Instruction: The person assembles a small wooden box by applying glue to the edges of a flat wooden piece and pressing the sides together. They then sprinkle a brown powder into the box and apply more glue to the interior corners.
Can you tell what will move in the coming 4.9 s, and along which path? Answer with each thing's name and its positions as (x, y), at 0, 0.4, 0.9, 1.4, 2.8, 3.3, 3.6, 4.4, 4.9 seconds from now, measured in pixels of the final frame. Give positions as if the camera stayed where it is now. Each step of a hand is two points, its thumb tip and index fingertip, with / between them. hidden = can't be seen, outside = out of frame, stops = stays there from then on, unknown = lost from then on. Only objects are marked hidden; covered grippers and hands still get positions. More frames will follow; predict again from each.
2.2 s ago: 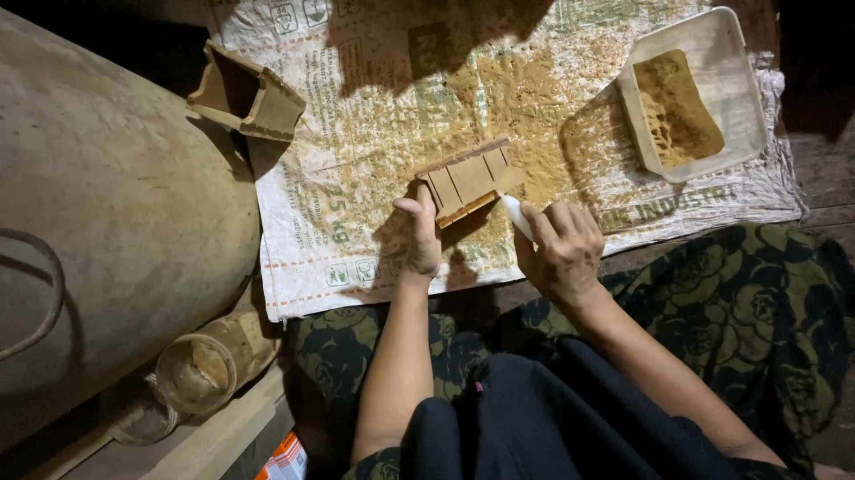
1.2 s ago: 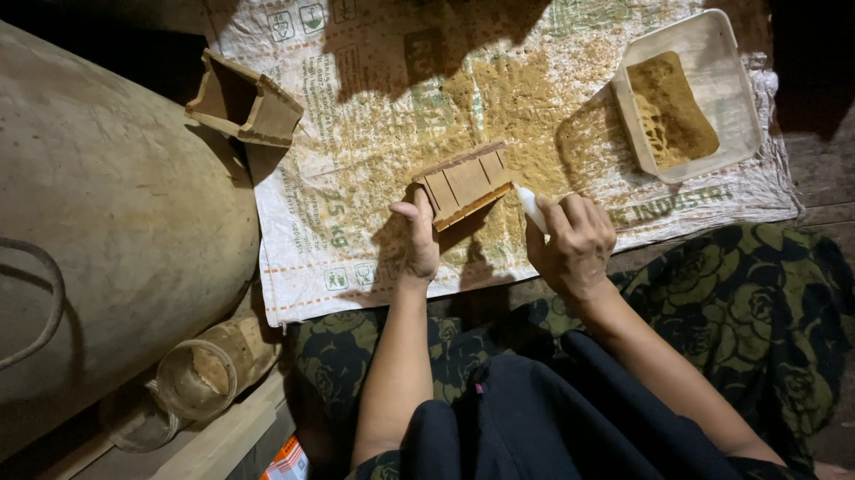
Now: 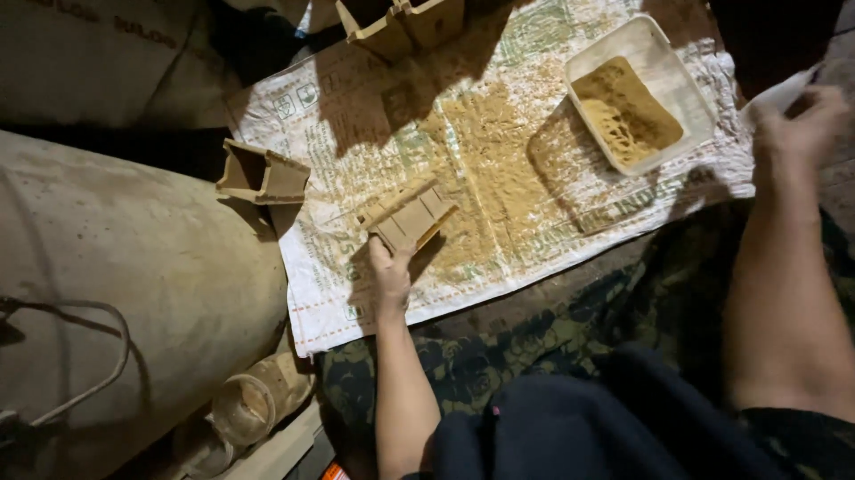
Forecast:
small grooved wooden box: (409, 219) (431, 224) (452, 232) (462, 240) stops
small white glue bottle: (779, 97) (725, 122) (727, 99) (727, 99) (727, 99) (727, 99) (724, 111) (524, 200) (517, 202)
left hand: (409, 240)/(371, 237) (424, 246)/(384, 247) (437, 245)/(405, 236) (444, 249)/(414, 240) (447, 248)/(415, 237) (443, 251)/(412, 243) (441, 251)/(412, 243) stops
right hand: (762, 99)/(792, 88) (705, 128)/(722, 119) (642, 103)/(652, 151) (619, 122)/(619, 132) (634, 113)/(629, 131) (718, 108)/(774, 91) (739, 125)/(750, 112) (531, 209)/(532, 195) (532, 206)/(531, 199)

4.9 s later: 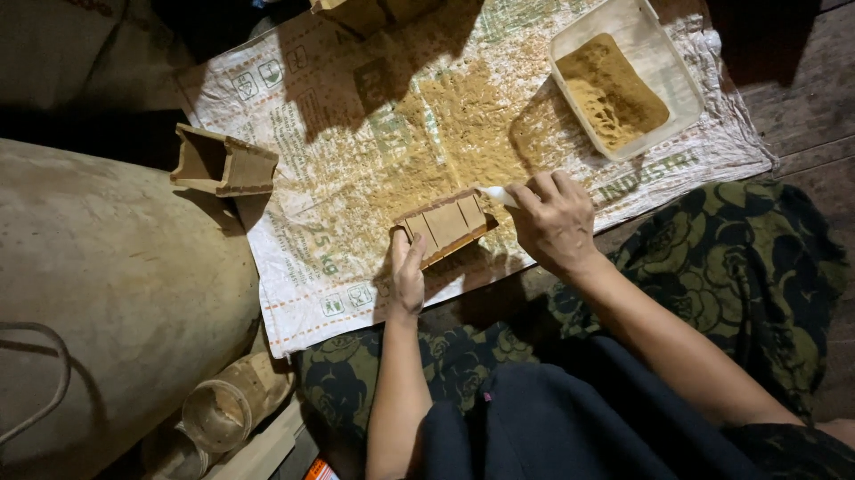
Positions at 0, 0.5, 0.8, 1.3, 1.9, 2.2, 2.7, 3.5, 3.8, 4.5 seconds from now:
small grooved wooden box: (445, 227) (446, 227) (447, 227) (406, 217) (441, 258) (441, 262) (414, 268) (424, 199) (422, 202) (436, 201)
small white glue bottle: (506, 197) (509, 198) (514, 196) (769, 75) (715, 109) (713, 99) stops
left hand: (420, 241)/(397, 229) (420, 240)/(400, 230) (421, 243)/(401, 228) (429, 251)/(427, 238) (459, 297)/(459, 310) (445, 309)/(447, 331) (396, 282)/(369, 283) (393, 222)/(375, 218) (401, 229)/(406, 226) (410, 228)/(417, 225)
right hand: (518, 197)/(517, 191) (513, 199)/(517, 196) (517, 196)/(520, 198) (747, 80)/(786, 67) (679, 114)/(703, 105) (731, 125)/(733, 91) (645, 100)/(646, 105) (601, 100)/(603, 97) (477, 197)/(478, 186) (473, 205)/(480, 185)

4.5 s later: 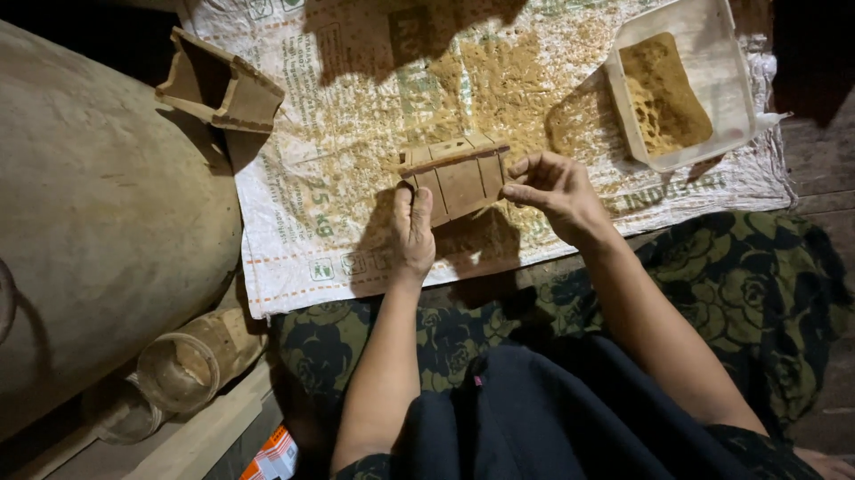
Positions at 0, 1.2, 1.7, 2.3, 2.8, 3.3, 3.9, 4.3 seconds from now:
left hand: (422, 201)/(427, 199) (427, 195)/(436, 206) (434, 198)/(423, 187) (410, 198)/(392, 181) (406, 198)/(398, 176) (405, 203)/(399, 179) (392, 206)/(395, 182) (410, 184)/(396, 157)
right hand: (502, 189)/(512, 168) (504, 218)/(526, 169) (497, 212)/(526, 160) (665, 125)/(662, 141) (506, 182)/(501, 190) (458, 221)/(455, 194) (457, 229)/(457, 206) (440, 238)/(442, 206)

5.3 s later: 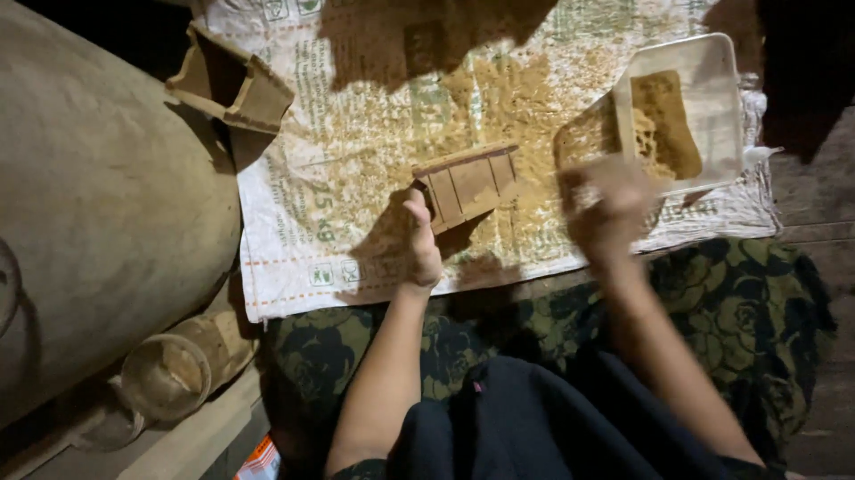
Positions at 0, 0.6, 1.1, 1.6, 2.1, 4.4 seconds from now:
left hand: (413, 215)/(421, 186) (429, 193)/(428, 161) (416, 224)/(422, 195) (413, 219)/(427, 194) (433, 195)/(432, 167) (402, 221)/(409, 187)
right hand: (578, 172)/(574, 180) (448, 237)/(436, 225) (659, 134)/(658, 140) (648, 134)/(659, 138) (449, 233)/(443, 227) (648, 142)/(656, 139)

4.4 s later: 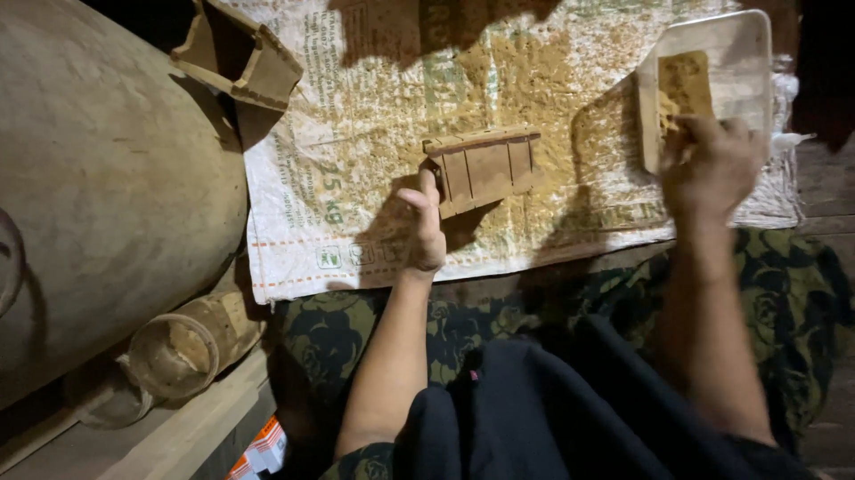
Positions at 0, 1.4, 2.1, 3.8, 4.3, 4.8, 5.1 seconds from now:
small grooved wooden box: (482, 168) (489, 168) (482, 166) (499, 180) stops
left hand: (412, 206)/(419, 170) (446, 197)/(466, 181) (435, 199)/(455, 173) (436, 207)/(448, 177) (444, 200)/(464, 174) (433, 186)/(458, 163) (435, 186)/(456, 165)
right hand: (671, 128)/(680, 125) (459, 215)/(471, 227) (468, 227)/(454, 218) (581, 169)/(578, 164) (466, 220)/(475, 212) (462, 218)/(471, 205) (464, 212)/(478, 200)

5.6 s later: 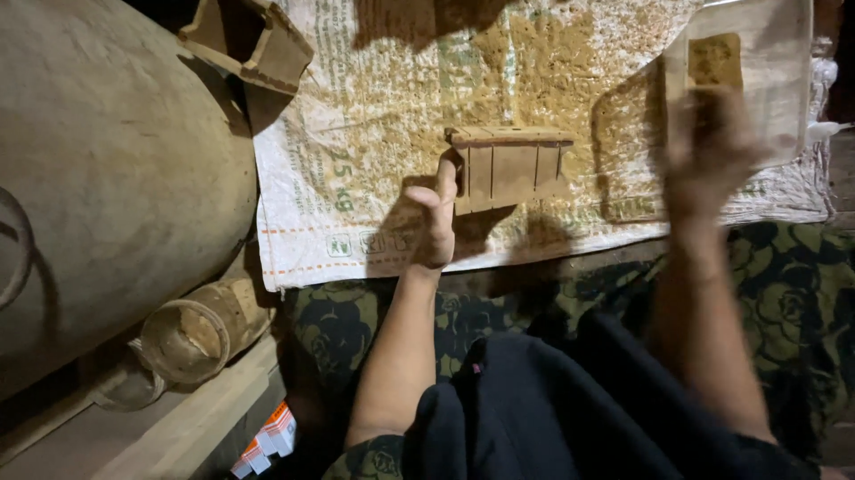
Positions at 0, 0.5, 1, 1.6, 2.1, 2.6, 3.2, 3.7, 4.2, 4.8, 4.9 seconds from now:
small grooved wooden box: (509, 167) (505, 170) (498, 170) (508, 175) (486, 170) (499, 161) (495, 153) (501, 155) stops
small white glue bottle: (820, 131) (820, 131) (820, 131) (820, 131) (820, 131) (828, 144) (622, 185) (513, 230) (508, 226) (498, 230) (497, 231)
left hand: (415, 200)/(451, 155) (411, 202)/(444, 157) (400, 201)/(435, 163) (424, 201)/(433, 165) (396, 205)/(428, 159) (418, 200)/(434, 158) (437, 183)/(447, 157) (446, 180)/(460, 150) (439, 184)/(458, 158) stops
right hand: (683, 96)/(679, 109) (710, 124)/(727, 136) (570, 189)/(570, 181) (568, 188)/(572, 163) (800, 187)/(847, 175) (812, 138)/(839, 146) (600, 194)/(624, 181) (514, 235)/(519, 220) (513, 229)/(515, 219) (504, 236)/(503, 225) (505, 237)/(500, 224)

